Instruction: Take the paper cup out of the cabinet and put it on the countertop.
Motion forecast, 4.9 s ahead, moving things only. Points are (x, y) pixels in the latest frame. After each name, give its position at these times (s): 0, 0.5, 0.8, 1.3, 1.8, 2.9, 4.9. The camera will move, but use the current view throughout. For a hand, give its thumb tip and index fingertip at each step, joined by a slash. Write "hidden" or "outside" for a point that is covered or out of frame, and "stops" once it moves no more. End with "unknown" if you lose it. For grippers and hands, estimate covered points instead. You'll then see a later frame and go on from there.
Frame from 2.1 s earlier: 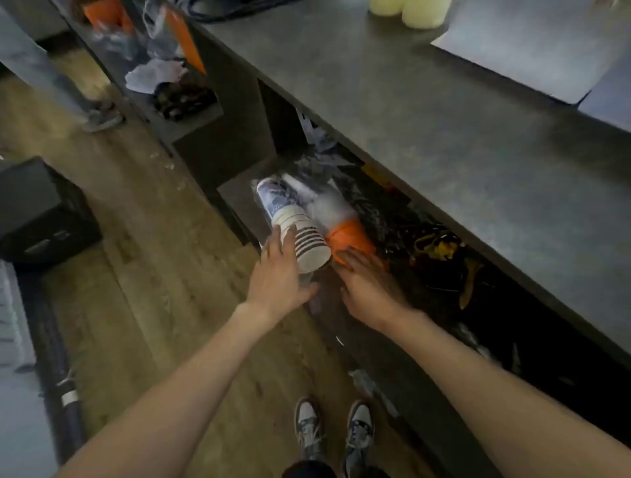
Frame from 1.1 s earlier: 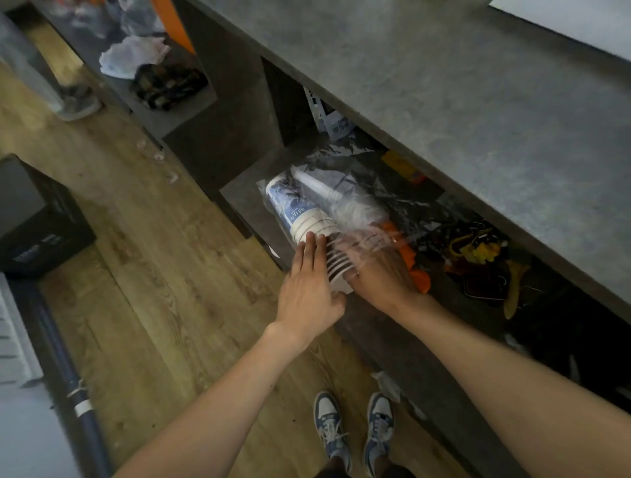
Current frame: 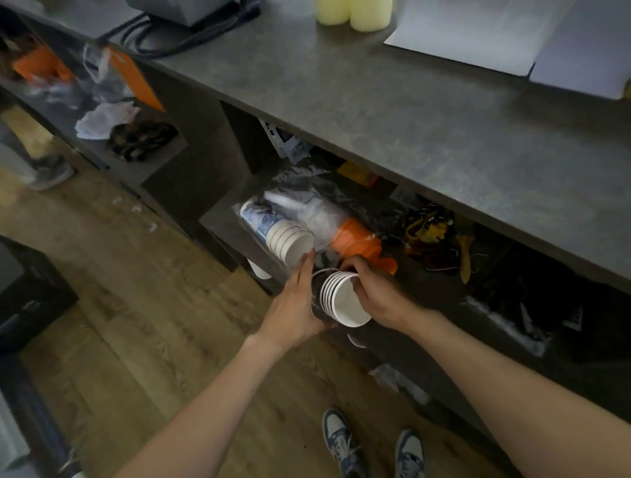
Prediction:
stack of black paper cups: (338, 297) (369, 279) (381, 284) (520, 259) outside outside hidden
left hand: (345, 324)/(313, 246) (346, 296)/(340, 249) (380, 325)/(375, 267) (545, 377)/(568, 283) outside outside (269, 237)/(263, 219)
right hand: (354, 284)/(343, 268) (393, 264)/(386, 247) (417, 277)/(404, 249) outside unknown

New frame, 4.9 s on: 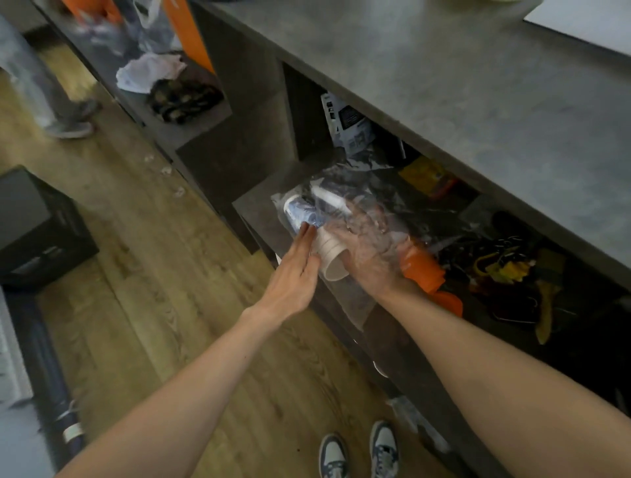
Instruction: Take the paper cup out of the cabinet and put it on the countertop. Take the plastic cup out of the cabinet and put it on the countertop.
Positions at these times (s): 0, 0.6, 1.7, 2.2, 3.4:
stack of blue patterned paper cups: (315, 235) (424, 288) hidden hidden hidden
left hand: (317, 248)/(311, 223) (434, 321)/(424, 243) unknown
right hand: (341, 244)/(332, 223) (472, 273)/(469, 261) unknown

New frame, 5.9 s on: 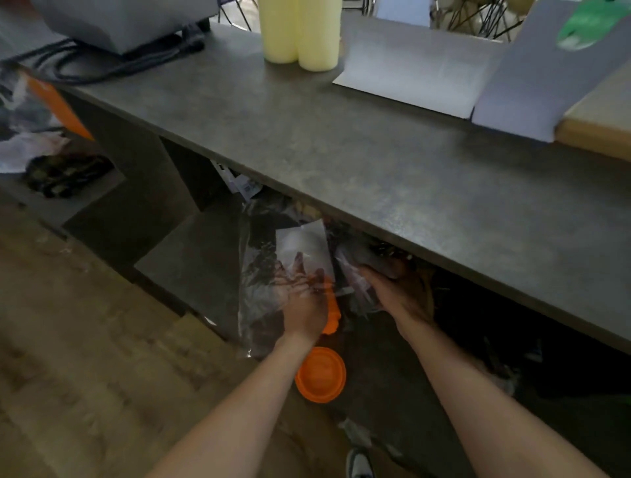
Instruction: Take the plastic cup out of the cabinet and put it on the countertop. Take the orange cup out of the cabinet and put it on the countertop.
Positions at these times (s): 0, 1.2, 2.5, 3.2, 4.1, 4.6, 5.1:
stack of clear plastic cups: (357, 276) outside outside hidden hidden hidden hidden
stack of orange lids: (330, 307) (330, 307) (330, 307) (330, 307) (330, 307) (301, 306) (306, 304)
single orange lid: (320, 375) (320, 375) (320, 375) (320, 375) (318, 370) (311, 344) (309, 327)
left hand: (322, 280)/(321, 285) outside unknown
right hand: (356, 267)/(370, 269) outside unknown

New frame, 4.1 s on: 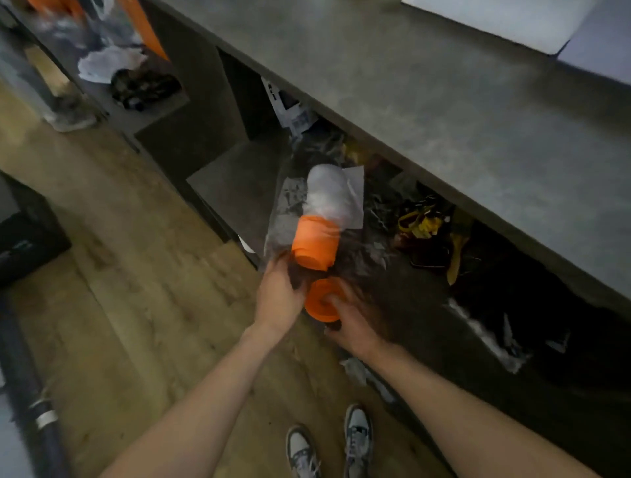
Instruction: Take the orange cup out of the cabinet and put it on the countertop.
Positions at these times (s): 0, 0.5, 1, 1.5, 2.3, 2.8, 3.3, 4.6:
stack of orange lids: (315, 242) (321, 241) (327, 240) (329, 255) (349, 284) hidden hidden hidden
single orange lid: (324, 300) (322, 275) (325, 260) hidden hidden hidden hidden hidden
left hand: (309, 277)/(299, 256) (300, 255)/(299, 236) (316, 270)/(311, 224) (334, 294)/(314, 231) (348, 262)/(337, 255) unknown
right hand: (325, 329)/(321, 303) (321, 286)/(335, 269) (312, 264)/(351, 218) (323, 285)/(349, 225) (350, 389)/(415, 295) unknown

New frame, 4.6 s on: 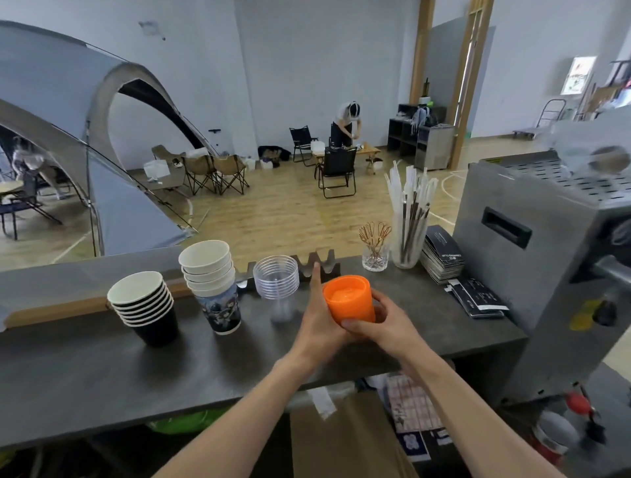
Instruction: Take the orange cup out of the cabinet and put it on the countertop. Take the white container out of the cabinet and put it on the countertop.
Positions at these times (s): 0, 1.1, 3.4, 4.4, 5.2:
stack of orange lids: (348, 301) (337, 286) stops
left hand: (372, 337)/(317, 265) (336, 336)/(312, 306) outside outside outside
right hand: (341, 326)/(362, 287) (365, 298)/(361, 314) outside outside outside

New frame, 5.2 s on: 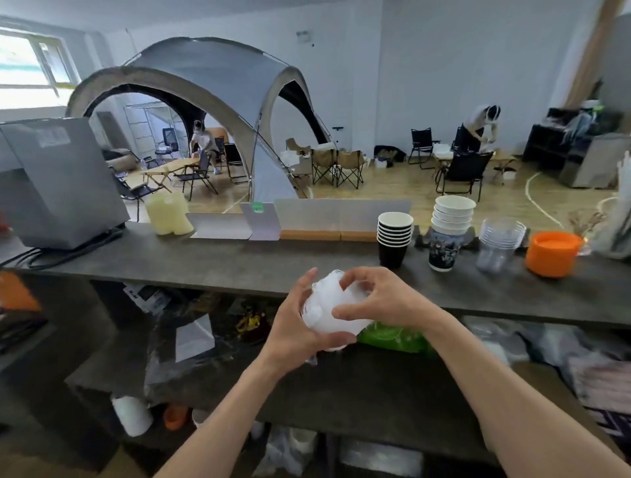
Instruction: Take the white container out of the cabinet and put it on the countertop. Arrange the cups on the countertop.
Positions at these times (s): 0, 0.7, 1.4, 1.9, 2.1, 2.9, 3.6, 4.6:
stack of black paper cups: (393, 239) (393, 239) (393, 239) (393, 239) (393, 239) (395, 239) (430, 113) (444, 191)
stack of translucent white lids: (333, 307) (542, 260) outside outside (624, 261) stops
left hand: (351, 341)/(319, 272) (580, 286)/(529, 235) outside/(617, 248) outside/(617, 254) (603, 273)/(593, 254) (405, 224)/(396, 209) (405, 103)/(413, 102) (449, 206)/(452, 205)
right hand: (331, 313)/(337, 293) (561, 265)/(561, 252) outside outside outside (396, 253)/(416, 230) (437, 114)/(460, 88) (452, 176)/(449, 158)

